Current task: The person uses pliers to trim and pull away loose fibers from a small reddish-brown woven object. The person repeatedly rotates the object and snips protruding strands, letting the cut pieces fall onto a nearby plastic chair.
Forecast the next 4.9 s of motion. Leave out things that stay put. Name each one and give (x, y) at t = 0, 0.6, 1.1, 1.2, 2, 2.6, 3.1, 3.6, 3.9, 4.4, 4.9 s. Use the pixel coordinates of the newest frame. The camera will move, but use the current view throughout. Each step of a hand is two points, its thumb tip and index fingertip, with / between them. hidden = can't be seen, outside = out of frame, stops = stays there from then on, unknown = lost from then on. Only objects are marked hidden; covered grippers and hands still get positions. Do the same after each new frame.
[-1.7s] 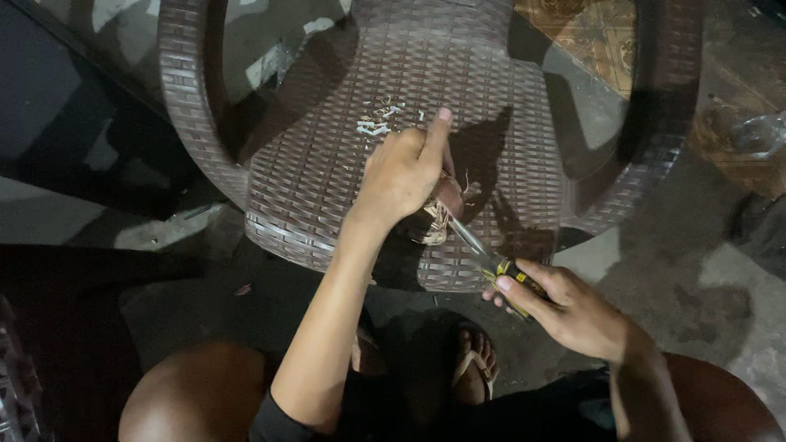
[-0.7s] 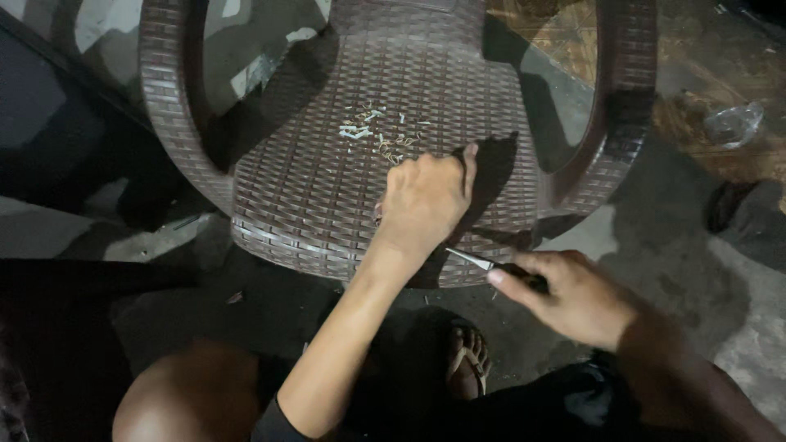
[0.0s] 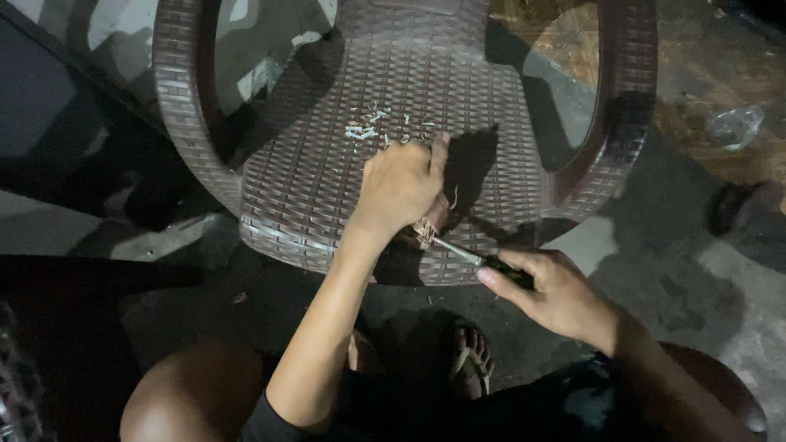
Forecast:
reddish-brown ring with woven wire strands: (430, 215) (410, 197) (414, 189) stops
yellow and black needle-nose pliers: (484, 262) (487, 254) (481, 230) (481, 230) (480, 225) (479, 225) (479, 221) (479, 221) stops
left hand: (445, 137)/(428, 182) (413, 156)/(393, 158) (413, 164)/(393, 166) (412, 164)/(396, 167) (408, 164)/(401, 165) (412, 163)/(403, 165) (406, 167)/(399, 168) (403, 168)/(396, 170) (405, 169)/(397, 173) (404, 173)/(400, 179) (403, 168)/(395, 171)
right hand: (485, 278)/(488, 283) (481, 276)/(498, 279) (487, 258)/(501, 234) (482, 260)/(499, 233) (487, 252)/(497, 229) (476, 252)/(494, 230) (483, 259)/(494, 219) (488, 261)/(497, 228) (484, 263)/(494, 227) (473, 248)/(495, 237) (482, 243)/(494, 235)

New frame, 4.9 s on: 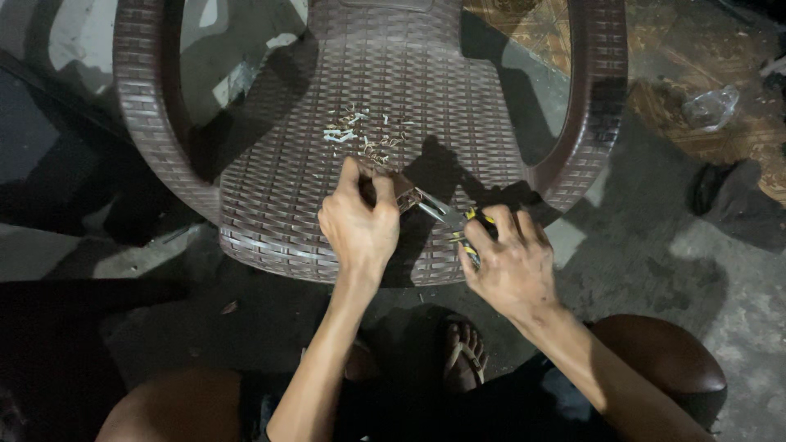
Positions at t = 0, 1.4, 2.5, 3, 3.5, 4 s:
reddish-brown ring with woven wire strands: (395, 192) (402, 201) (383, 207) (386, 213) (381, 199) (380, 204)
yellow and black needle-nose pliers: (456, 221) (472, 241) (469, 244) (464, 256) (436, 269) (448, 257)
left hand: (380, 175)/(372, 178) (389, 178)/(384, 184) (394, 195)/(371, 210) (398, 209)/(394, 217) (397, 219)/(406, 215) (406, 228)/(397, 224)
right hand: (466, 245)/(477, 237) (472, 266)/(484, 257) (464, 264)/(496, 242) (465, 279)/(476, 291) (447, 290)/(426, 284) (466, 273)/(443, 281)

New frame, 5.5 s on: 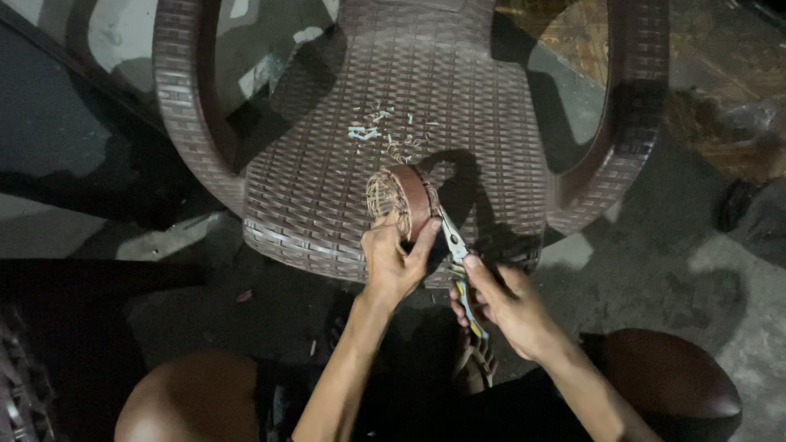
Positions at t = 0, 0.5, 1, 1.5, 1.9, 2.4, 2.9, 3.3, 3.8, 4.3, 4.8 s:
reddish-brown ring with woven wire strands: (403, 201) (402, 200) (403, 200) (404, 202) (406, 202) (402, 202) (395, 202) (400, 205) (410, 209) (410, 215) (412, 217)
yellow and black needle-nose pliers: (461, 258) (455, 256) (452, 257) (453, 254) (458, 248) (456, 249) (440, 248) (463, 253) (476, 261) (476, 262) (455, 268)
left hand: (435, 221)/(426, 215) (432, 219)/(423, 209) (430, 218)/(425, 213) (434, 229)/(432, 212) (437, 226)/(428, 210) (432, 224)/(425, 212) (424, 226)/(420, 214) (425, 228)/(423, 220) (435, 236)/(427, 231) (436, 244)/(424, 252) (432, 246)/(425, 240)
right hand: (470, 259)/(456, 284) (466, 262)/(445, 283) (461, 261)/(448, 280) (462, 261)/(450, 276) (450, 261)/(450, 277) (447, 257)/(453, 268) (444, 256)/(436, 280) (457, 274)/(450, 261) (473, 288)/(465, 275) (465, 280)/(470, 278) (459, 279)/(452, 298)

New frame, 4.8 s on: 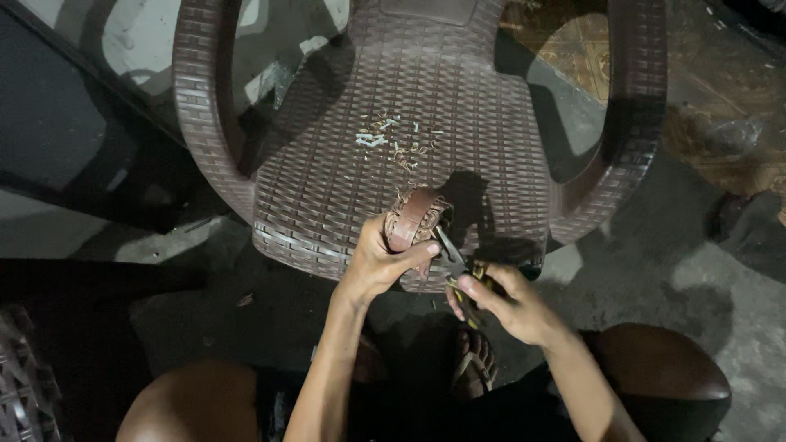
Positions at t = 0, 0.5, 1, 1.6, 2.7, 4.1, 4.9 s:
reddish-brown ring with woven wire strands: (416, 220) (417, 221) (415, 220) (403, 205) (406, 197) (411, 210) (409, 208)
yellow and black needle-nose pliers: (457, 269) (455, 268) (452, 270) (458, 255) (481, 255) (473, 270) (476, 260)
left hand: (436, 247)/(429, 242) (438, 244)/(430, 241) (434, 238)/(428, 234) (431, 226)/(425, 232) (450, 232)/(424, 220) (444, 235)/(432, 231) (449, 233)/(438, 227)
right hand: (461, 279)/(454, 298) (462, 276)/(441, 289) (459, 266)/(439, 286) (457, 276)/(445, 268) (464, 269)/(488, 274) (457, 279)/(463, 288) (467, 275)/(480, 259)

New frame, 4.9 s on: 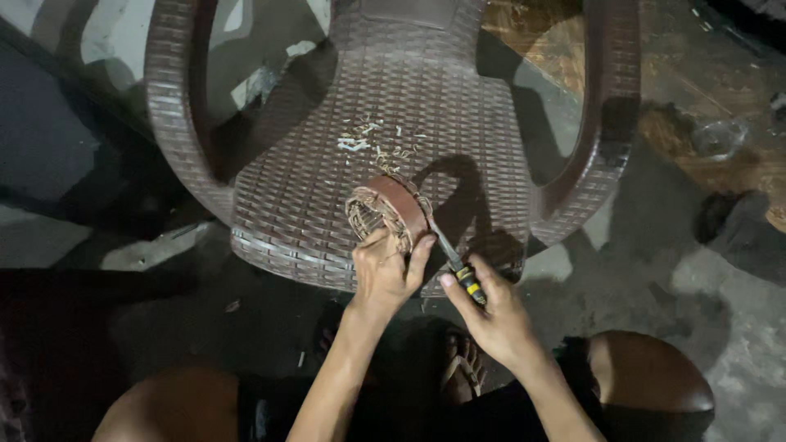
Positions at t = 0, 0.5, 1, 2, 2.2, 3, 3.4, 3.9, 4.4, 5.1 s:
reddish-brown ring with woven wire strands: (388, 212) (387, 213) (397, 213) (412, 223) (416, 225) (412, 221) (407, 220) (398, 222) (401, 225) (414, 243)
yellow and black needle-nose pliers: (457, 264) (455, 267) (463, 272) (464, 284) (470, 289) (466, 282) (454, 280) (454, 291) (456, 284) (452, 284)
left hand: (428, 237)/(417, 231) (431, 239)/(418, 230) (407, 237)/(409, 226) (443, 255)/(430, 242) (448, 260)/(436, 237) (441, 252)/(426, 238) (434, 251)/(429, 243) (417, 256)/(405, 240) (416, 256)/(410, 234) (367, 201)/(390, 236)
right hand: (447, 279)/(461, 263) (446, 285)/(442, 290) (462, 290)/(455, 291) (472, 293)/(455, 311) (483, 296)/(459, 307) (468, 294)/(455, 301) (466, 286)/(444, 292) (465, 301)/(443, 310) (463, 296)/(446, 313) (455, 306)/(440, 305)

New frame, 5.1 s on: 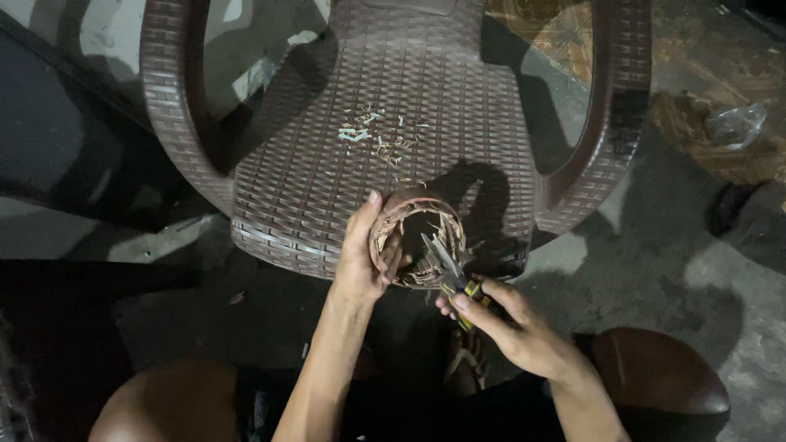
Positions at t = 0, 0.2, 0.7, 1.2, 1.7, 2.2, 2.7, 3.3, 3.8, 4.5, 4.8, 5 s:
reddish-brown ring with woven wire strands: (418, 237) (420, 237) (435, 237) (468, 252) (476, 258) (489, 276) (472, 267) (445, 247) (427, 235) (423, 227) (417, 228) (412, 233)
yellow and black needle-nose pliers: (457, 279) (459, 277) (525, 260) (542, 248) (557, 234) (579, 266) (544, 315) (528, 332) (512, 330) (503, 320) (500, 322) (497, 334)
left hand: (370, 193)/(393, 229) (377, 194)/(407, 224) (422, 207)/(438, 229) (454, 241)/(472, 235) (456, 240)/(476, 251) (477, 274)/(490, 273) (473, 271)/(469, 272) (411, 262)/(424, 268) (396, 268)/(400, 258) (411, 264)/(422, 239) (411, 286)/(424, 253) (401, 303)/(418, 265)
right hand: (459, 301)/(444, 300) (459, 302)/(445, 303) (486, 289)/(511, 297) (492, 276)/(503, 293) (503, 281)/(519, 268) (523, 317)/(523, 289) (533, 334)/(548, 294) (529, 355)/(512, 336) (530, 367)/(516, 353) (519, 351)/(497, 334) (529, 372)/(509, 333) (527, 363)/(494, 354)

